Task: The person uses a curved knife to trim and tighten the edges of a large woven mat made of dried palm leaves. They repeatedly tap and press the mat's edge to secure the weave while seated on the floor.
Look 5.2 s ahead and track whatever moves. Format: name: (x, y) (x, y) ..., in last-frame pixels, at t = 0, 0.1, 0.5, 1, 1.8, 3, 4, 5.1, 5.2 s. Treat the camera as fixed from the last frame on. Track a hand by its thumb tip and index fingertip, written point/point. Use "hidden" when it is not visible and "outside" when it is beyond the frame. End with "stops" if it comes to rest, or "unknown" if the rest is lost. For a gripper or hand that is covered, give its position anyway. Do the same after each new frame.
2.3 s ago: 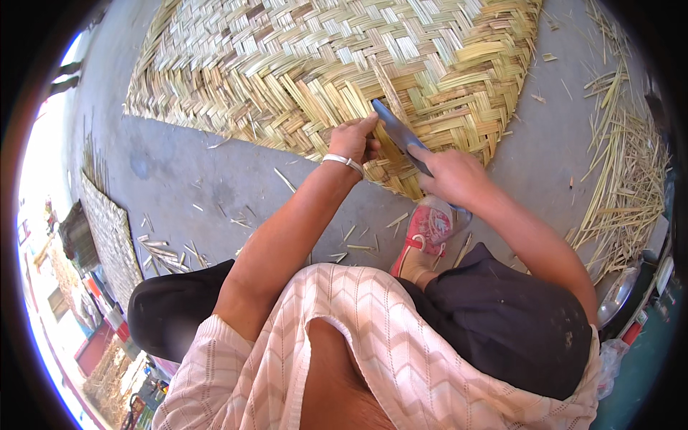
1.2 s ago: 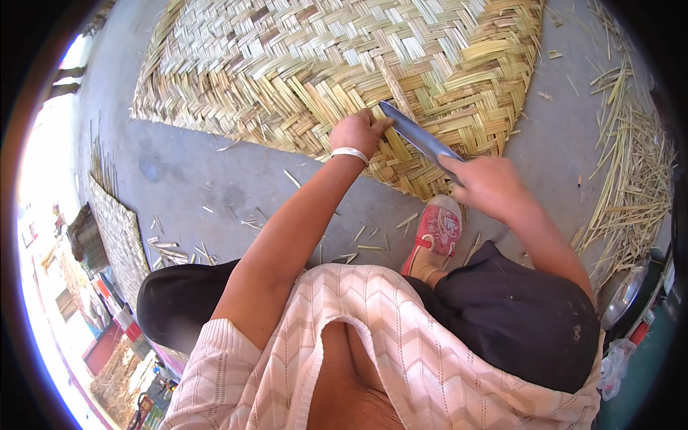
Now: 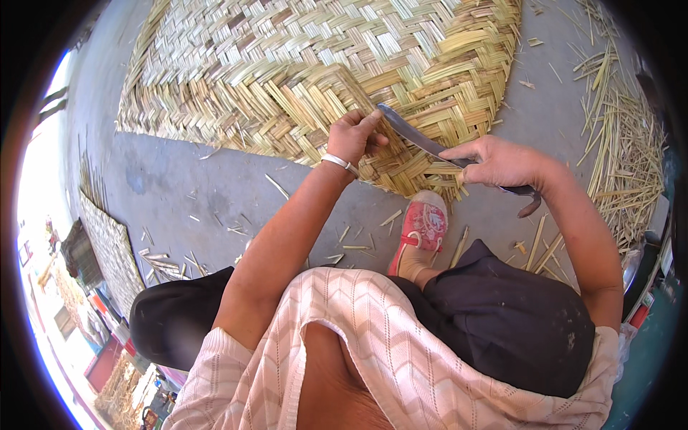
long curved knife: (443, 153) (440, 153) (419, 146) (417, 145) (413, 143) (468, 161) (427, 152) (436, 158) (437, 158)
left hand: (378, 112)/(378, 125) (377, 109)/(378, 123) (382, 113)/(383, 129) (394, 137)/(396, 142) (394, 136)/(397, 144) (395, 126)/(373, 131) (390, 130)/(374, 134) (395, 120)/(392, 135) (396, 118)/(393, 134)
right hand: (465, 182)/(446, 156) (462, 183)/(445, 157) (431, 171)/(414, 141) (428, 171)/(413, 142) (423, 170)/(407, 139) (505, 217)/(488, 184) (452, 197)/(440, 168) (476, 216)/(464, 175) (476, 217)/(465, 176)

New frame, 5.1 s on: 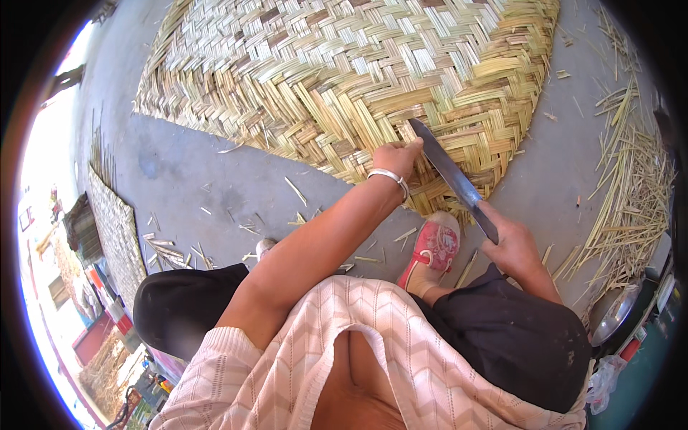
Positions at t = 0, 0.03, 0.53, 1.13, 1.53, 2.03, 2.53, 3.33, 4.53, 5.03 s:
long curved knife: (457, 181) (457, 181) (465, 179) (456, 165) (450, 145) (443, 132) (447, 135) (463, 186) (440, 163) (451, 161)
left hand: (422, 138)/(415, 152) (422, 137)/(417, 151) (438, 169)/(432, 176) (395, 88)/(389, 90) (389, 93)/(380, 85) (386, 98)/(379, 90) (407, 117)/(397, 120) (408, 130)/(407, 142) (412, 125)/(411, 136) (417, 146)/(396, 145)
right hand: (489, 242)/(482, 201) (489, 243)/(482, 202) (484, 235)/(488, 198) (508, 208)/(487, 173) (493, 180)/(478, 149) (480, 160)/(469, 136) (474, 156)/(463, 136) (489, 230)/(483, 203) (453, 198)/(446, 166) (473, 203)/(463, 169)

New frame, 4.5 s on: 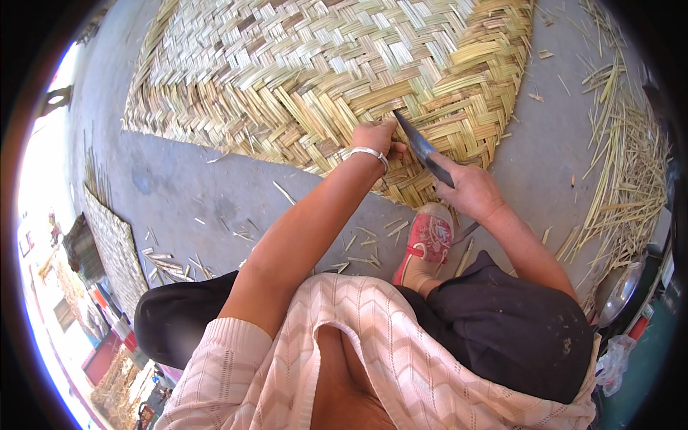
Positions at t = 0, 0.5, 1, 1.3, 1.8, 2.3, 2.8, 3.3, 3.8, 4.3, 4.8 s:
long curved knife: (426, 154) (437, 151) (512, 87) (445, 121) (430, 85) (363, 162) (377, 136) (261, 73) (184, 101) (284, 91) (413, 145)
left hand: (395, 118)/(395, 130) (402, 139)/(380, 139) (381, 117)/(378, 131) (357, 131)/(348, 142) (382, 152)/(365, 154) (391, 217)/(384, 213) (396, 233)/(395, 229) (384, 192)/(387, 170) (378, 191)/(386, 167) (375, 193)/(382, 167) (371, 190)/(379, 167)
right hand: (441, 188)/(432, 156) (462, 191)/(449, 158) (499, 175)/(515, 126) (462, 180)/(460, 145) (444, 171)/(444, 131) (427, 192)/(407, 164) (428, 180)/(406, 151) (334, 125)/(301, 96) (269, 124)/(233, 108) (326, 107)/(304, 92) (449, 188)/(433, 153)

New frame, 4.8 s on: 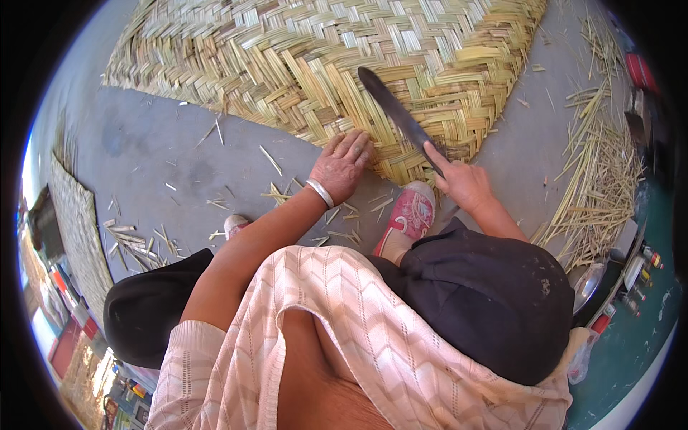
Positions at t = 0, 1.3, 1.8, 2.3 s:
long curved knife: (409, 126) (393, 127) (338, 131) (312, 97)
left hand: (359, 166)/(370, 143) (346, 123)/(355, 104) (239, 68)/(246, 60) (258, 91)/(254, 90)
right hand: (438, 170)/(427, 135) (405, 189)/(413, 153) (397, 164)/(374, 138) (355, 123)/(339, 102)

